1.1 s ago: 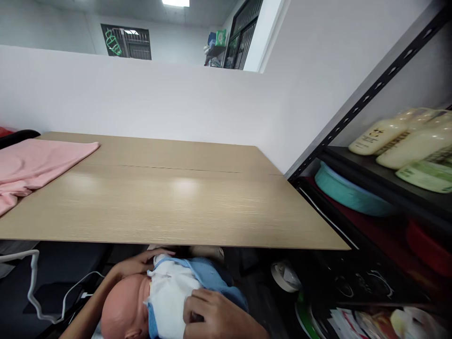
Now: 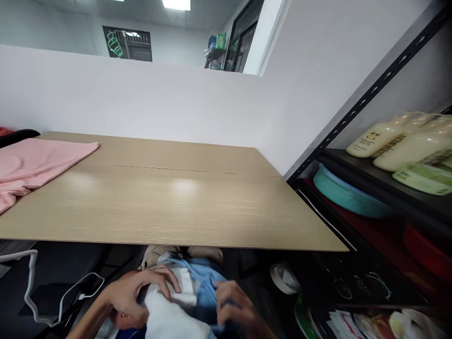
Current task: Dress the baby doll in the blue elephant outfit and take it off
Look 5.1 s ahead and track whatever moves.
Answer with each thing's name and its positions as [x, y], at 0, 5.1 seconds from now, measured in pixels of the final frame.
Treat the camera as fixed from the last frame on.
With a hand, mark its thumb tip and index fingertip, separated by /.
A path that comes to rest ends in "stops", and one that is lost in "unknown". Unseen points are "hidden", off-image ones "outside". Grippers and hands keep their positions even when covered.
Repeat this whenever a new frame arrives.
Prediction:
blue elephant outfit: [208, 290] [315, 314]
left hand: [150, 326]/[167, 304] [158, 271]/[150, 275]
right hand: [215, 333]/[215, 325] [364, 312]/[377, 332]

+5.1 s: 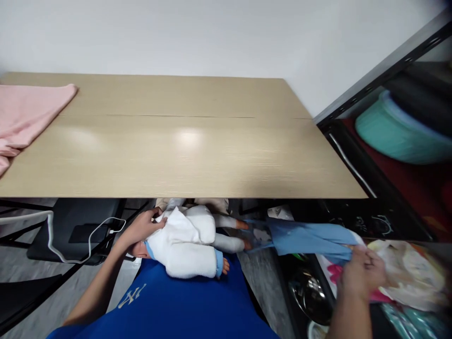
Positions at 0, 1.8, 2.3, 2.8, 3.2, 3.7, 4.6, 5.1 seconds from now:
baby doll in white suit: [182, 245] [200, 262] [201, 227] [189, 176] [187, 160] [189, 148] [192, 130] [191, 129]
blue elephant outfit: [304, 239] [222, 206] stops
left hand: [167, 218]/[161, 220] [68, 331]/[64, 329] unknown

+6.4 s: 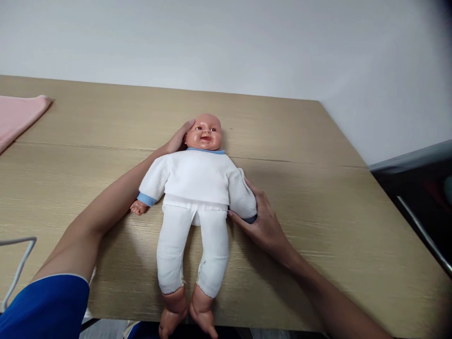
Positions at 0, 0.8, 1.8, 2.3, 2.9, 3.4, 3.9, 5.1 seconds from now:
blue elephant outfit: [242, 328] [242, 328] [242, 328] [240, 304] outside hidden hidden outside
left hand: [196, 115]/[209, 140] [173, 110]/[176, 121] [212, 334]/[207, 326] [217, 298]/[217, 282] outside outside outside outside
right hand: [227, 211]/[242, 180] [274, 190]/[282, 175] [263, 314]/[261, 296] [262, 287]/[259, 284] outside unknown

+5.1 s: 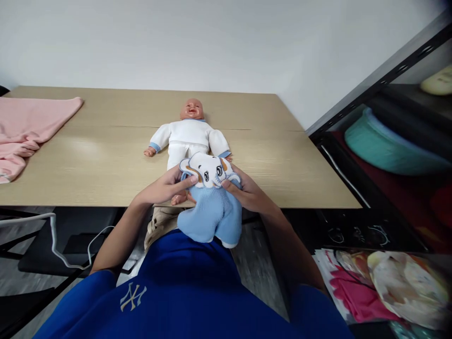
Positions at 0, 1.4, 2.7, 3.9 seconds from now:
blue elephant outfit: [210, 202] [198, 217] [197, 186] [192, 181]
left hand: [200, 179]/[193, 184] [177, 229]/[187, 219] [188, 180]/[186, 173] [173, 179]/[173, 166]
right hand: [218, 182]/[210, 162] [200, 210]/[183, 203] [194, 177]/[190, 174] [188, 179]/[186, 167]

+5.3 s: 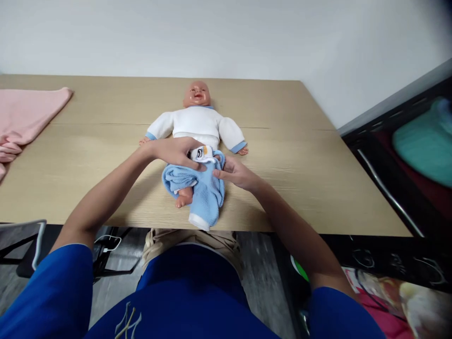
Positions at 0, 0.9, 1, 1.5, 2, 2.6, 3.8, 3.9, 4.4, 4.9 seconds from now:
blue elephant outfit: [198, 183] [206, 183] [205, 183] [204, 173] [204, 177] [205, 175] [210, 189] [208, 190] [214, 186] [215, 186]
left hand: [206, 172]/[199, 164] [209, 170]/[211, 174] [204, 178]/[209, 179] [200, 181]/[206, 173] [198, 177]/[203, 175] [202, 174]/[205, 173] [203, 191]/[207, 177] [202, 192]/[209, 176] [210, 185]/[215, 167] [205, 192]/[220, 164]
right hand: [211, 173]/[204, 164] [227, 197]/[204, 183] [229, 201]/[206, 189] [218, 170]/[210, 167] [220, 195]/[207, 182] [210, 195]/[203, 170] [216, 197]/[219, 182] [215, 197]/[221, 183] [221, 191]/[230, 176] [222, 190]/[231, 173]

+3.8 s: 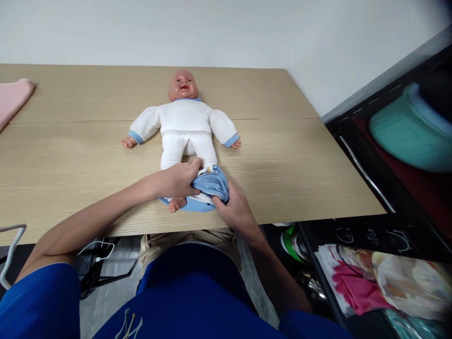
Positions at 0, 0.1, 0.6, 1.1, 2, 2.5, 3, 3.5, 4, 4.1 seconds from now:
blue elephant outfit: [203, 187] [202, 189] [207, 184] [209, 184] [209, 184] [208, 184] [201, 177] [199, 174] [194, 170] [193, 171]
left hand: [197, 191]/[200, 175] [195, 191]/[202, 174] [204, 184]/[208, 165] [199, 191]/[213, 161] [204, 188]/[213, 160] [205, 188]/[213, 160] [199, 180]/[197, 177] [204, 185]/[192, 163] [176, 170]/[172, 167] [171, 169]/[167, 166]
right hand: [210, 195]/[212, 179] [210, 195]/[215, 180] [215, 189]/[223, 173] [216, 187]/[223, 169] [220, 187]/[225, 169] [210, 192]/[224, 169] [217, 183]/[217, 174] [220, 166]/[219, 167] [213, 152]/[211, 149] [212, 155]/[211, 152]

